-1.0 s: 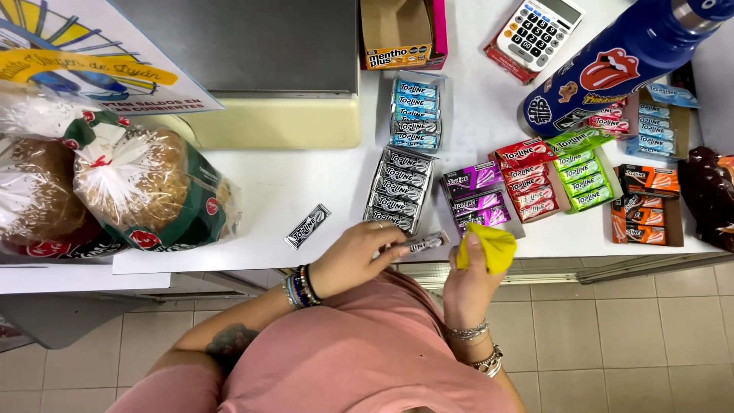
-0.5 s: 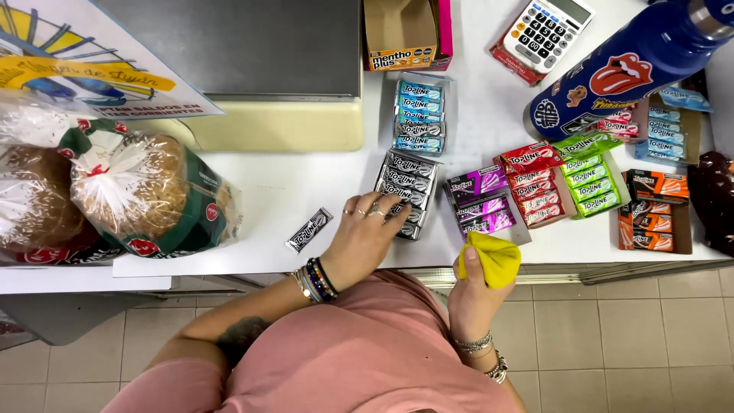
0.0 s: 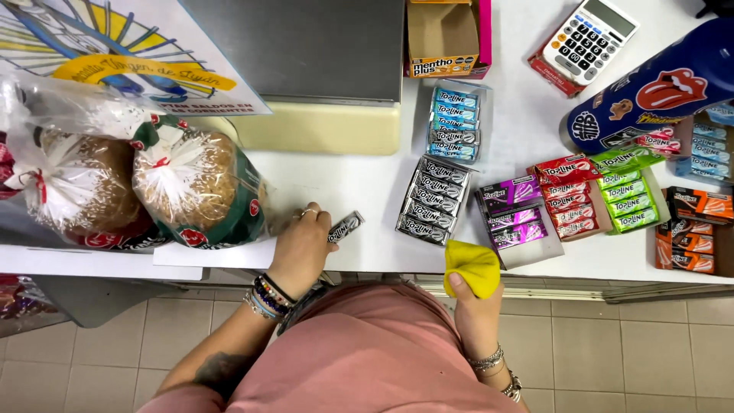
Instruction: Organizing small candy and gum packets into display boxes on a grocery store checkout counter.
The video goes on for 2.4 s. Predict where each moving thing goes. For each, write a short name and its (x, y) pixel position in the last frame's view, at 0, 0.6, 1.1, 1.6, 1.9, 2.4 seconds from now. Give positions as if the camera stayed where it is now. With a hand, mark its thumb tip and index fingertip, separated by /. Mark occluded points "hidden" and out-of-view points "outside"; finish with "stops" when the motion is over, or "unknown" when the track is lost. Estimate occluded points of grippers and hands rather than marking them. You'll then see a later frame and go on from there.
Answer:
yellow cleaning cloth: (473, 267) (483, 296) (559, 356) (489, 299) (438, 279) (456, 267)
black and silver Topline gum pack: (343, 227) (496, 280) (506, 330) (430, 213) (434, 213) (431, 205)
left hand: (333, 245)/(322, 232) (455, 283)/(477, 272) (470, 313)/(492, 311) (401, 209)/(417, 207) (413, 220)/(422, 211) (408, 202)/(402, 193)
right hand: (453, 273)/(461, 265) (459, 289)/(467, 280) (544, 331)/(556, 337) (456, 290)/(479, 282) (420, 270)/(435, 256) (431, 261)/(453, 238)

